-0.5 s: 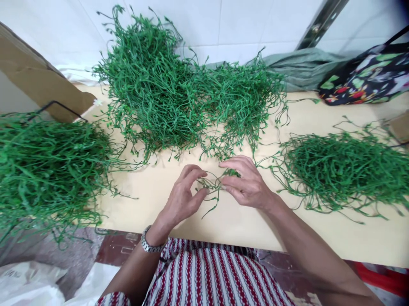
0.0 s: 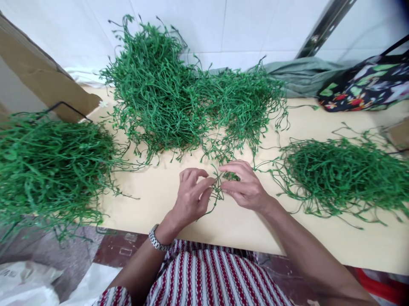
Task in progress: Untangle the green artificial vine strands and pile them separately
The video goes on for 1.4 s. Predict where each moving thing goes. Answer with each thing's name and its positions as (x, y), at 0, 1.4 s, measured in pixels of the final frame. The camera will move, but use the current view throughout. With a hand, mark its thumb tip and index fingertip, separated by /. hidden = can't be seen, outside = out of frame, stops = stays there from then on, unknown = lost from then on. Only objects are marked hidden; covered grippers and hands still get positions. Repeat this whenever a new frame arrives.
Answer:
left hand: (210, 187)/(216, 183) (221, 192)/(226, 191)

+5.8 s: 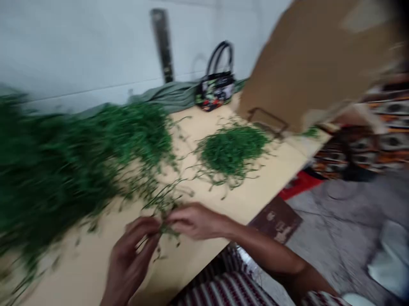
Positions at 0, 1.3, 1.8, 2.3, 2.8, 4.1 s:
green artificial vine strand: (164, 229) (161, 239) (159, 252) (161, 243) (167, 239) (168, 238)
left hand: (159, 234)/(161, 230) (157, 256)/(163, 270) (155, 251)/(158, 260) (159, 240)/(161, 240) (163, 232)/(167, 232) (164, 232)/(166, 236)
right hand: (170, 233)/(161, 237) (167, 252)/(178, 254) (173, 239)/(177, 242) (165, 240)/(162, 239) (167, 231)/(167, 231) (168, 229)/(168, 230)

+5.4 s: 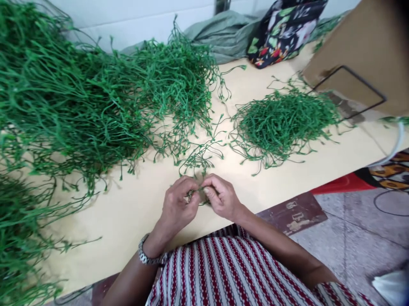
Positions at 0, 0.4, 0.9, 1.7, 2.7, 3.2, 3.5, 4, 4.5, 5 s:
green artificial vine strand: (197, 193) (197, 194) (197, 194) (197, 193) (199, 205) (199, 190) (199, 182) (202, 192) (201, 196) (202, 197)
left hand: (196, 192)/(199, 195) (194, 191)/(196, 194) (195, 194)/(198, 199) (194, 193)/(194, 195) (190, 205)/(202, 213) unknown
right hand: (206, 188)/(203, 190) (200, 191)/(201, 190) (204, 191)/(203, 192) (198, 193)/(198, 191) (209, 207)/(209, 209) (201, 193)/(200, 192) (198, 181)/(197, 180) (211, 199)/(213, 202) (209, 192)/(211, 198) (202, 197)/(205, 197)

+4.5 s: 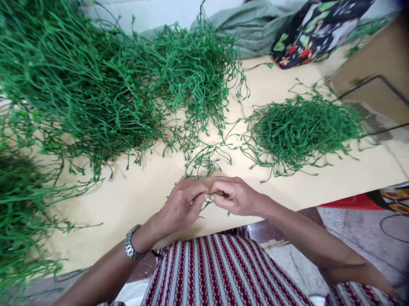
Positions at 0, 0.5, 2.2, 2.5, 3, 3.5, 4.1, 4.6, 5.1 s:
green artificial vine strand: (208, 197) (209, 198) (182, 209) (180, 218) (196, 207) stops
green artificial vine sprig: (207, 159) (207, 159) (207, 159) (193, 170) (193, 176) (192, 167) (198, 166) stops
left hand: (204, 193)/(207, 200) (203, 193)/(206, 201) (183, 205)/(185, 216) (183, 215)/(184, 223) (184, 182)/(187, 178) (187, 175)/(186, 174) (194, 178)/(192, 174) (197, 175)/(193, 174) (198, 176)/(196, 175)

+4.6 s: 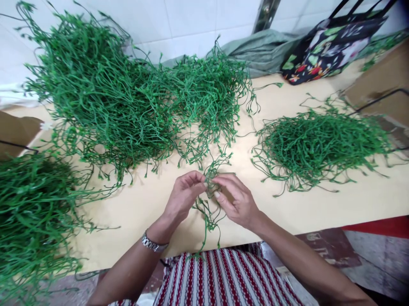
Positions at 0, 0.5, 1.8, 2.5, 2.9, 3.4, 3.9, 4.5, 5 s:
green artificial vine sprig: (212, 176) (214, 175) (214, 174) (215, 172) (214, 171) (215, 164) (208, 158) (215, 161) (212, 160)
small wad of green vine strands: hidden hidden hidden hidden hidden hidden (222, 193) (248, 190) (291, 153)
left hand: (210, 185)/(207, 184) (211, 186)/(209, 185) (209, 181)/(207, 178) (210, 180)/(207, 179) (212, 178)/(207, 183) (211, 171)/(207, 176) (207, 164)/(201, 169) (208, 172)/(203, 173) (202, 170)/(202, 166)
right hand: (217, 194)/(211, 182) (214, 195)/(212, 187) (209, 196)/(210, 181) (214, 192)/(210, 192) (214, 192)/(210, 195) (213, 190)/(214, 198) (228, 196)/(222, 198) (258, 186)/(247, 180) (293, 154)/(287, 145)

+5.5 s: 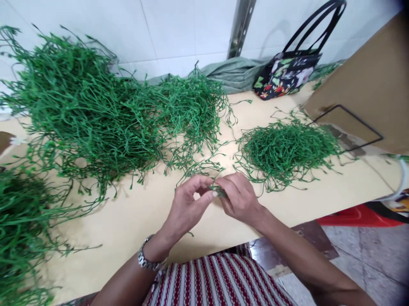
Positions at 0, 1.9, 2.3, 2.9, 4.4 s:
green artificial vine sprig: (206, 172) (197, 169) (192, 169) (195, 183) (202, 199)
left hand: (216, 193)/(216, 186) (183, 180)/(186, 180) (184, 179)/(184, 180) (188, 189)/(191, 193) (187, 199)/(191, 199)

